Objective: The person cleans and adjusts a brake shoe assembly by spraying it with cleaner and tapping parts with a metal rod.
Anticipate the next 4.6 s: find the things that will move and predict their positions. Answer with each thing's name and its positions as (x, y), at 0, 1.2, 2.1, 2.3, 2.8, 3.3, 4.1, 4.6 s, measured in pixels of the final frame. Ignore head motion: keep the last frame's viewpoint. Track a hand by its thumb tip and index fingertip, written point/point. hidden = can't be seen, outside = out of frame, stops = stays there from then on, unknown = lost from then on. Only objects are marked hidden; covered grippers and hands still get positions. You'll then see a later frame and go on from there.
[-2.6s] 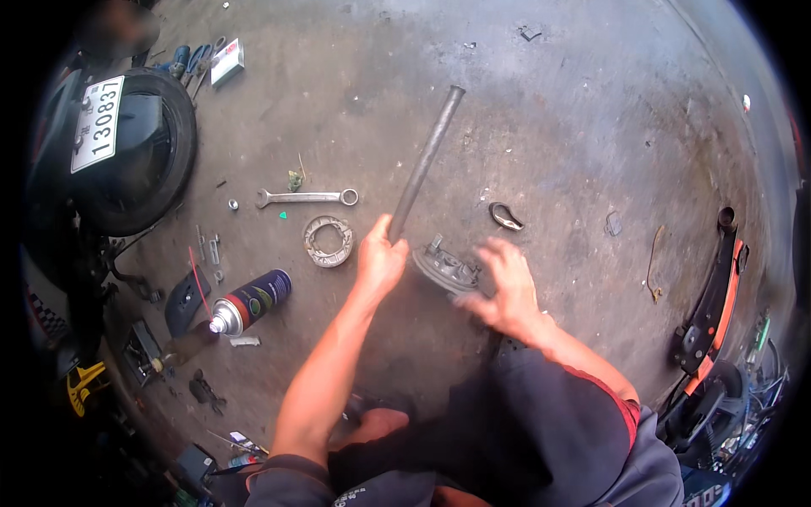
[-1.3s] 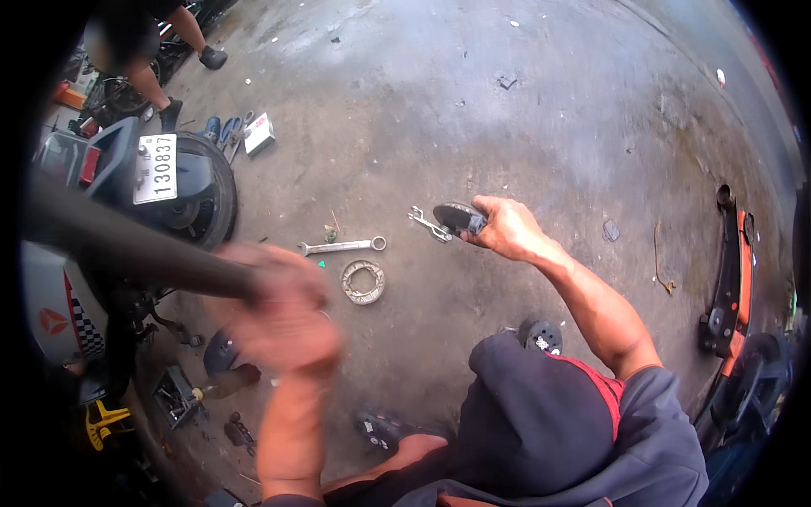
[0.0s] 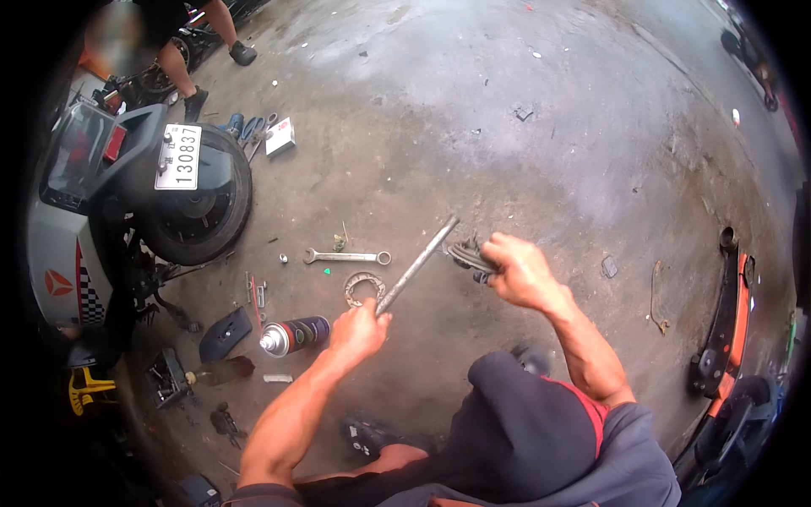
long metal rod: (416, 267) hidden hidden (402, 242) (216, 154) (441, 272) (436, 293) (401, 270)
round brake backing plate with lever: (473, 259) (500, 274) (514, 265) (496, 269) (529, 261) (502, 251) (495, 272) (466, 296)
left hand: (386, 317)/(370, 313) (351, 295)/(338, 289) (332, 267)/(328, 269) (370, 309)/(351, 312) (310, 227)/(300, 256) (403, 323)/(388, 320) (416, 340)/(402, 337) (402, 323)/(396, 328)
right hand: (489, 271)/(496, 258) (514, 285)/(525, 276) (520, 281)/(528, 271) (512, 282)/(516, 270) (539, 274)/(549, 265) (514, 270)/(522, 255) (511, 285)/(518, 273) (484, 326)/(474, 313)

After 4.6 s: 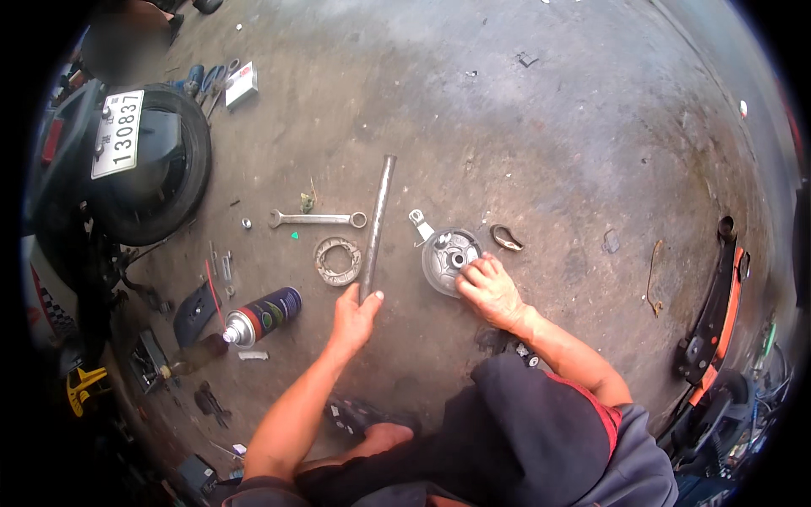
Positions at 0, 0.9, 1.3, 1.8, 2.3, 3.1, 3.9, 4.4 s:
long metal rod: (376, 231) (401, 249) stops
round brake backing plate with lever: (452, 261) (436, 264) (447, 267) (454, 268) stops
aerosol spray can with red straw: (264, 316) (261, 320) (267, 285) (298, 276) (389, 317) (396, 315) stops
left hand: (379, 293)/(373, 298) (246, 342)/(213, 314) (255, 278)/(227, 249) (304, 282)/(288, 242) (400, 317)/(399, 272) (404, 311)/(401, 267) stops
right hand: (472, 295)/(462, 282) (449, 292)/(471, 256) (453, 279)/(464, 252) (463, 289)/(471, 262) stops

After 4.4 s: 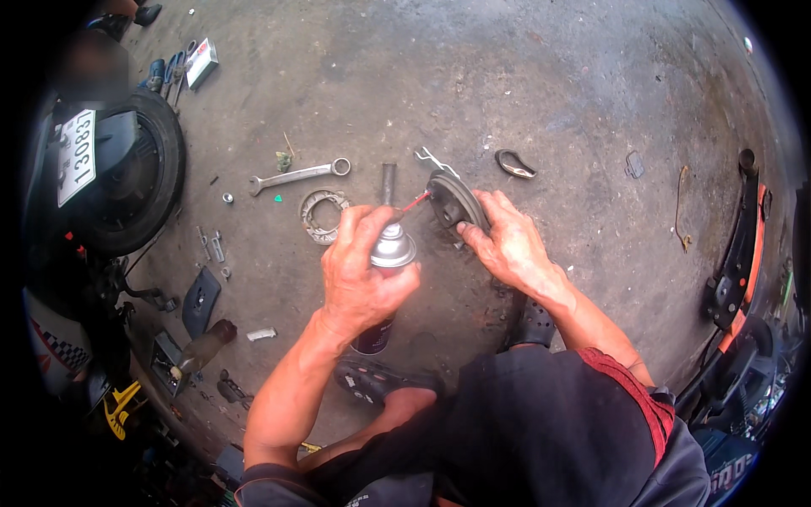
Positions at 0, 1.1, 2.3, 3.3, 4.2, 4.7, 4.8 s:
round brake backing plate with lever: (457, 207) (460, 205) (470, 205) stops
left hand: (405, 261)/(391, 212) (408, 263)/(394, 213) (392, 266)/(370, 211) unknown
right hand: (469, 230)/(477, 196) (475, 227)/(480, 195) (486, 224)/(494, 197) (494, 226)/(497, 198) stops

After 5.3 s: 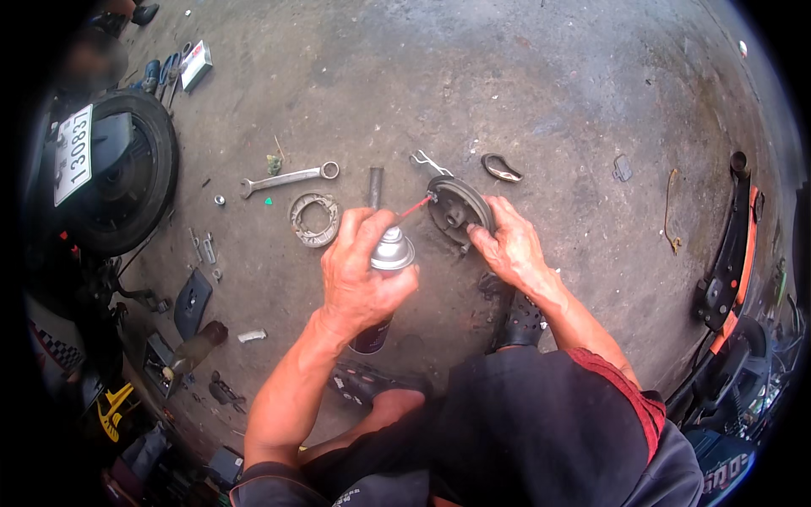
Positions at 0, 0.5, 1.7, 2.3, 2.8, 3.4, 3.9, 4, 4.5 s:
round brake backing plate with lever: (459, 211) (460, 211) (460, 221) (453, 236) stops
aerosol spray can with red straw: (384, 273) (384, 273) (382, 278) (387, 278) (391, 278) (393, 276) (391, 277) (389, 277) (352, 272)
left hand: (403, 263)/(392, 217) (403, 263)/(391, 217) (402, 279)/(390, 228) (405, 279)/(400, 232) (409, 278)/(405, 233) (408, 276)/(403, 229) stops

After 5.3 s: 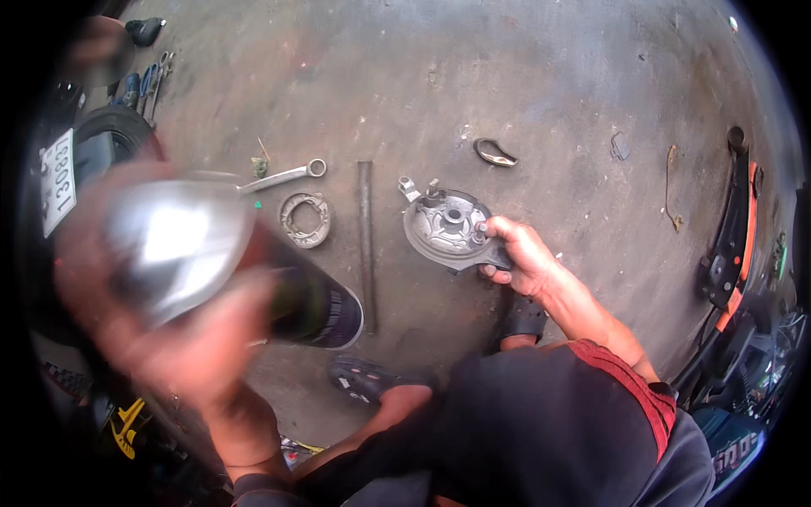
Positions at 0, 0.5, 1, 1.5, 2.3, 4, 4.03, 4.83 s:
aerosol spray can with red straw: (241, 273) (272, 315) (346, 280) (368, 277) (370, 274) (371, 276) (371, 276) (232, 305)
left hand: (255, 288)/(203, 204) (293, 257)/(240, 203) (378, 277)/(358, 224) (397, 276)/(382, 229) (396, 274)/(383, 227) (395, 276)/(382, 231) (395, 275)/(383, 231) (255, 325)/(203, 296)

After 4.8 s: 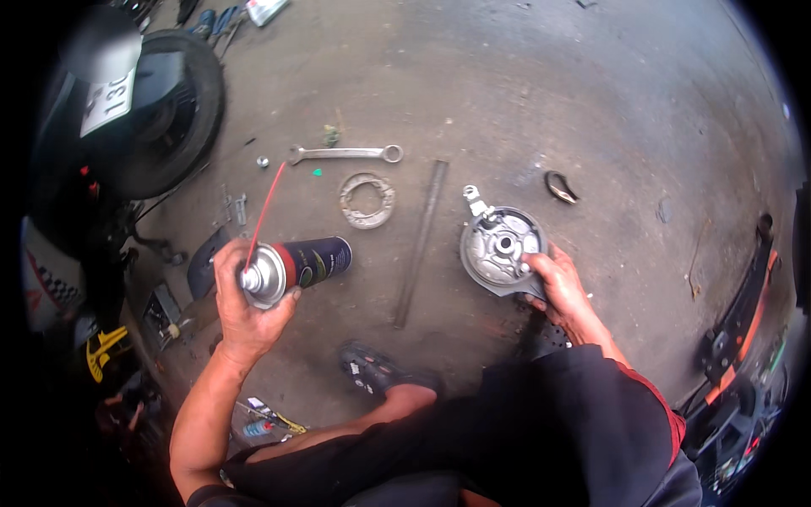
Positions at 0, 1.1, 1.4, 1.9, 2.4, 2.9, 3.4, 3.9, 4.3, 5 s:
long metal rod: (421, 245) (418, 235) (418, 208) (444, 132) (533, 68) (447, 29) (270, 40) (95, 166) hidden hidden
round brake backing plate with lever: (503, 250) (506, 241) (512, 235) (501, 248) (521, 236) (550, 190) (597, 196) (602, 184) (593, 181) (600, 175)
aerosol spray can with red straw: (294, 266) (297, 319) stops
left hand: (290, 291)/(247, 246) (412, 304)/(394, 287) (414, 280)/(406, 277) (472, 213)/(453, 209) (477, 246)/(460, 215) (380, 178)/(361, 162) (335, 159)/(335, 172) (367, 204)/(357, 218) (427, 217)/(391, 207) (349, 188)/(358, 206)
right hand: (527, 253)/(521, 248) (518, 257)/(517, 239) (517, 262)/(517, 239) (521, 275)/(520, 222) (541, 225)/(505, 204) (556, 202)/(578, 187) (601, 206)/(622, 208) (607, 197)/(623, 202) (597, 191)/(615, 189) (609, 187)/(623, 188)

